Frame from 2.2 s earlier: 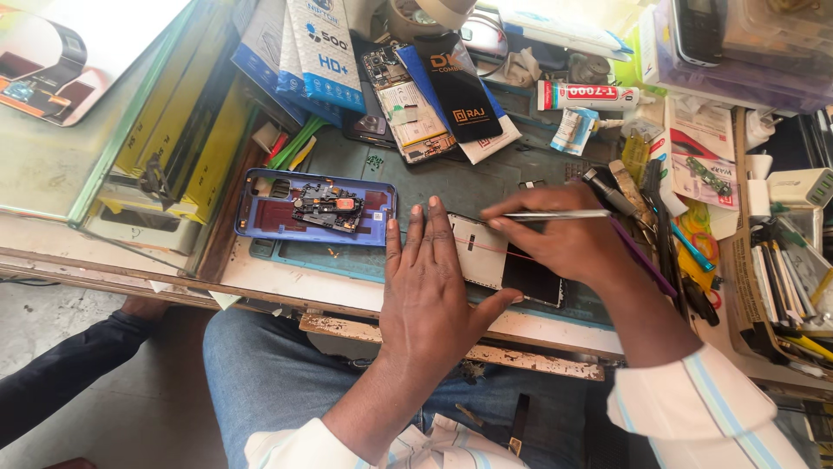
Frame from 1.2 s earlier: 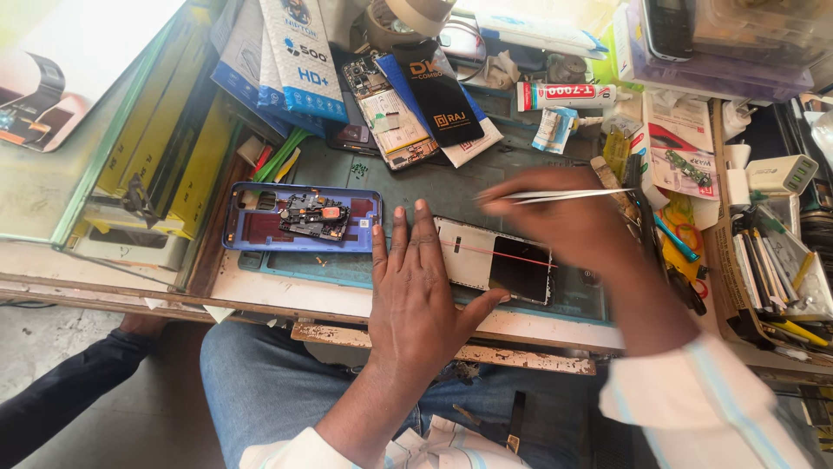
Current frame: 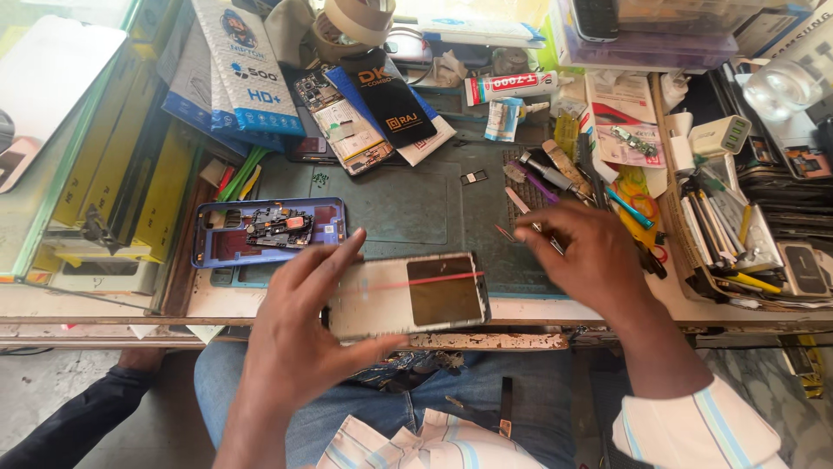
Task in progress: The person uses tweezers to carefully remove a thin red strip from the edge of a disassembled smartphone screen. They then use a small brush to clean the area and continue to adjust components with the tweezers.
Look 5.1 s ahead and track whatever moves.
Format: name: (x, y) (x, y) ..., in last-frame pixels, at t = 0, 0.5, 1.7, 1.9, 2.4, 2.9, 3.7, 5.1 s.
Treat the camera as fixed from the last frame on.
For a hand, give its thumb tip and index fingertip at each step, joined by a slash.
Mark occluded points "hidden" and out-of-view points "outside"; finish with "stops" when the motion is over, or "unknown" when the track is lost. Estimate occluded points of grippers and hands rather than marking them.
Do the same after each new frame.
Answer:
phone screen frame with red strip: (406, 294) (419, 326) (399, 334) (401, 338) (403, 349) (410, 388) (429, 433) (423, 419)
purple-handled tool: (544, 189) (544, 189) (566, 184) (532, 202) (559, 217) stops
small black brush: hidden hidden hidden hidden (596, 187) (621, 215) (499, 330) (497, 428)
left hand: (398, 344)/(355, 231) (419, 383)/(363, 257) (331, 320)/(414, 288) (331, 319)/(418, 295) (337, 320)/(432, 309) (344, 346)/(397, 293) (391, 387)/(441, 352) (381, 375)/(430, 329)
right hand: (513, 235)/(519, 224) (502, 301)/(487, 264) (574, 205)/(567, 173) (548, 226)/(541, 194) (589, 193)/(596, 174) (595, 209)/(603, 196) (510, 344)/(500, 317) (505, 434)/(489, 415)

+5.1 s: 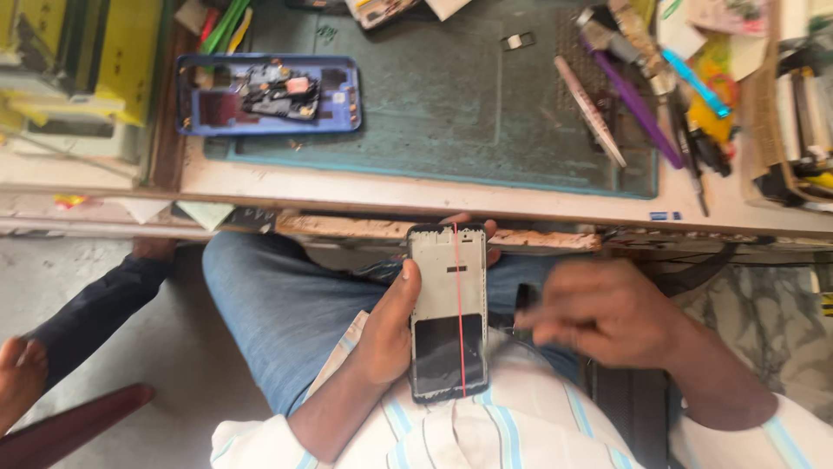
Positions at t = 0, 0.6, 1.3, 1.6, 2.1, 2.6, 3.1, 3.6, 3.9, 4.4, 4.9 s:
phone screen frame with red strip: (448, 311) (446, 301) (400, 273) (423, 291) (463, 288) (467, 302) (464, 310) (463, 312) (461, 313) (464, 313) (457, 315)
small black brush: (527, 328) (522, 346) (501, 328) (549, 290) (443, 352) (464, 325) (517, 222) (534, 232) (535, 227) (567, 219) (561, 226)
left hand: (406, 261)/(463, 221) (407, 248)/(460, 208) (333, 241)/(376, 176) (367, 231)/(447, 230) (434, 253)/(480, 271) (393, 253)/(504, 274) (396, 248)/(516, 282) (441, 255)/(523, 285) (437, 259)/(520, 287) (444, 257)/(531, 289) (437, 258)/(523, 280)
right hand: (532, 335)/(518, 316) (536, 344)/(521, 331) (514, 335)/(507, 316) (547, 311)/(543, 279) (462, 371)/(458, 349) (478, 327)/(484, 314) (504, 248)/(518, 240) (541, 243)/(552, 226) (540, 237)/(554, 221) (557, 222)/(568, 211) (571, 231)/(584, 218)

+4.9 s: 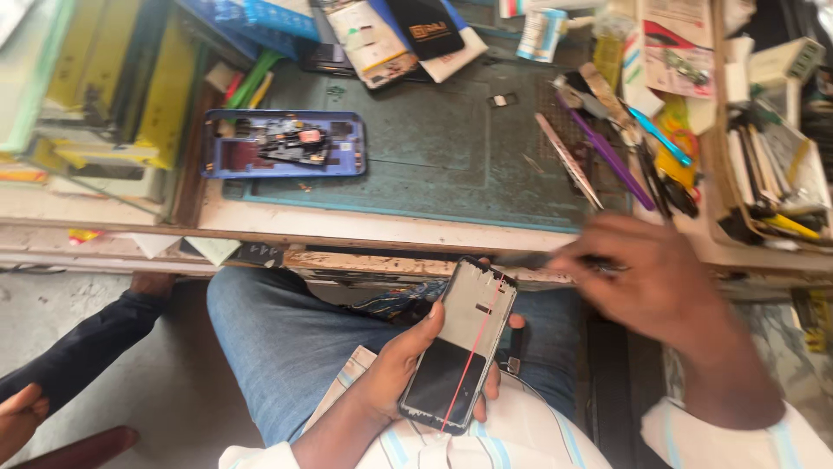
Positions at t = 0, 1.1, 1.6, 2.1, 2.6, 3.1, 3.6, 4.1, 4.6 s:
phone screen frame with red strip: (458, 345) (448, 344) (454, 346) (457, 349) (449, 350) (450, 351) (456, 341) (429, 318) (415, 304)
small black brush: (553, 261) (529, 271) (545, 281) (527, 272) (559, 292) (532, 355) (542, 310) (505, 374) (493, 386)
left hand: (439, 291)/(519, 312) (416, 292)/(502, 320) (428, 296)/(510, 328) (427, 299)/(511, 332) (421, 298)/(495, 302) (434, 334)/(473, 275) (444, 323)/(485, 308) (409, 310)/(428, 228) (387, 294)/(405, 219)
right hand: (562, 266)/(574, 254) (532, 280)/(536, 266) (541, 289)/(543, 272) (531, 287)/(535, 271) (567, 298)/(575, 281) (534, 353)/(534, 340) (534, 334)/(531, 320) (510, 372)/(502, 356) (504, 384)/(500, 371)

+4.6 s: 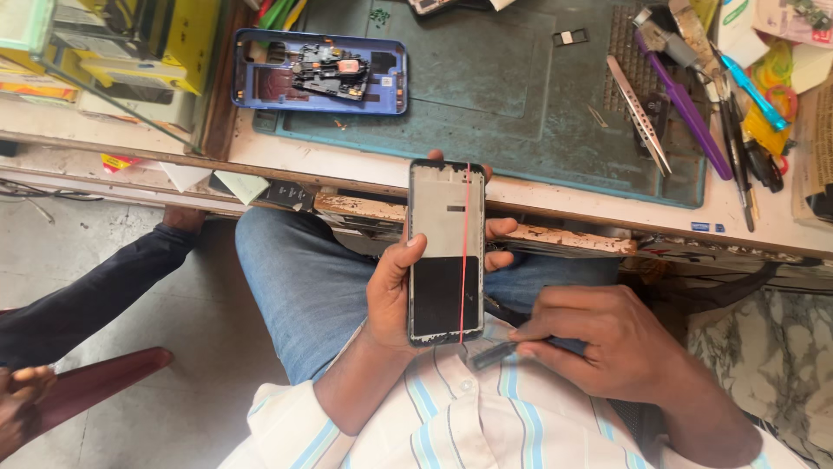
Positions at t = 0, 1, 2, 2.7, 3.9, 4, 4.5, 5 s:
phone screen frame with red strip: (446, 253) (483, 279) (452, 265) (394, 231) (447, 282) stops
silver tweezers: (638, 116) (638, 116) (638, 116) (638, 116) (638, 116) (638, 116) (638, 116) (650, 98)
small black brush: (523, 344) (466, 344) (789, 84) (758, 109) stops
left hand: (419, 239)/(441, 162) (434, 235)/(487, 197) (398, 203)/(464, 146) (321, 194)/(374, 129) (404, 219)/(478, 193) (404, 229)/(469, 192) (392, 222)/(454, 171) (407, 216)/(457, 173)
right hand: (533, 343)/(530, 330) (483, 359)/(486, 337) (793, 135)/(801, 105) (628, 184)/(634, 155) (517, 224)/(498, 191) (516, 233)/(493, 194) (539, 215)/(546, 155) (660, 121)/(671, 89)

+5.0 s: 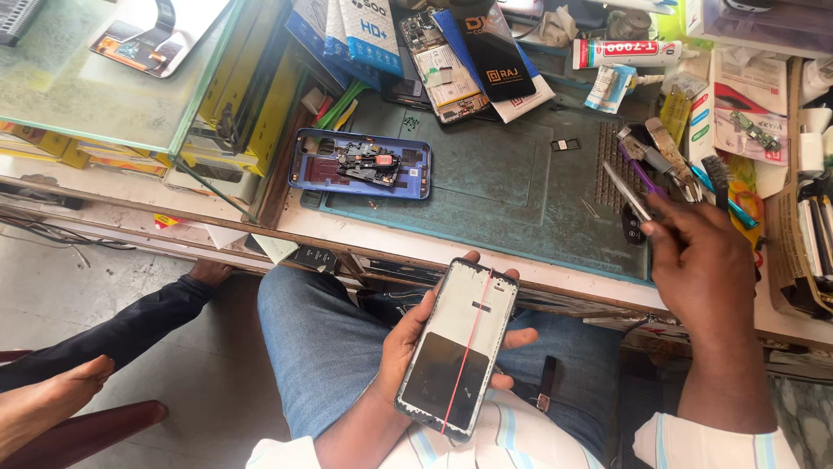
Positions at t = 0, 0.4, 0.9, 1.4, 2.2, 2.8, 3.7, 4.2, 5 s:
phone screen frame with red strip: (457, 348) (464, 355) (464, 363) (466, 365) stops
silver tweezers: (634, 203) (662, 248) (563, 274) (557, 285) (554, 288) (548, 256) (533, 248) (555, 256) (557, 293)
left hand: (429, 288)/(473, 254) (441, 292)/(488, 265) (444, 300)/(501, 295) (444, 302)/(491, 292) (444, 306)/(485, 288) (445, 304)/(487, 287) (457, 311)/(499, 301) (448, 310)/(492, 292) (444, 310)/(488, 292)
right hand: (643, 223)/(650, 198) (613, 255)/(631, 244) (517, 278)/(521, 265) (503, 285)/(514, 275) (502, 286)/(518, 279) (503, 276)/(509, 265) (509, 276)/(507, 269) (513, 278)/(517, 265) (502, 291)/(518, 283)

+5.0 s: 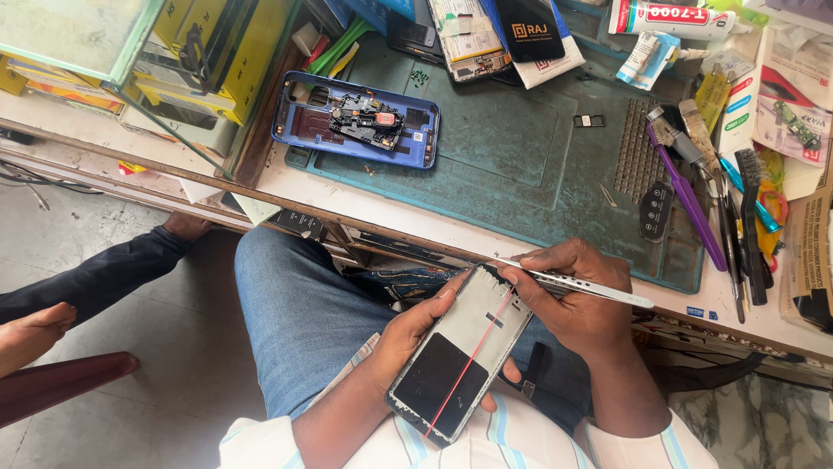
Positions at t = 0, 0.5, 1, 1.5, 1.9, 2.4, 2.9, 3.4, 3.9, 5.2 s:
phone screen frame with red strip: (461, 354) (459, 356) (460, 353) (459, 355) (458, 357) (458, 358) (458, 359) (460, 352) (454, 343) (444, 339)
silver tweezers: (573, 283) (561, 282) (565, 287) (564, 295) (562, 295) (562, 296) (559, 296) (661, 248) (571, 210) (571, 210)
left hand: (446, 290)/(495, 273) (447, 288)/(491, 274) (443, 288)/(494, 271) (444, 288)/(496, 273) (447, 288)/(496, 272) (446, 288)/(495, 268) (447, 291)/(492, 271) (444, 289)/(496, 262) (426, 272)/(481, 244) (419, 275)/(477, 265)
right hand: (512, 274)/(531, 267) (501, 278)/(525, 268) (514, 283)/(525, 266) (513, 280)/(527, 275) (508, 282)/(524, 276) (507, 278)/(524, 275) (504, 284)/(520, 274) (603, 229)/(599, 256) (611, 193)/(618, 191) (594, 216)/(601, 207)

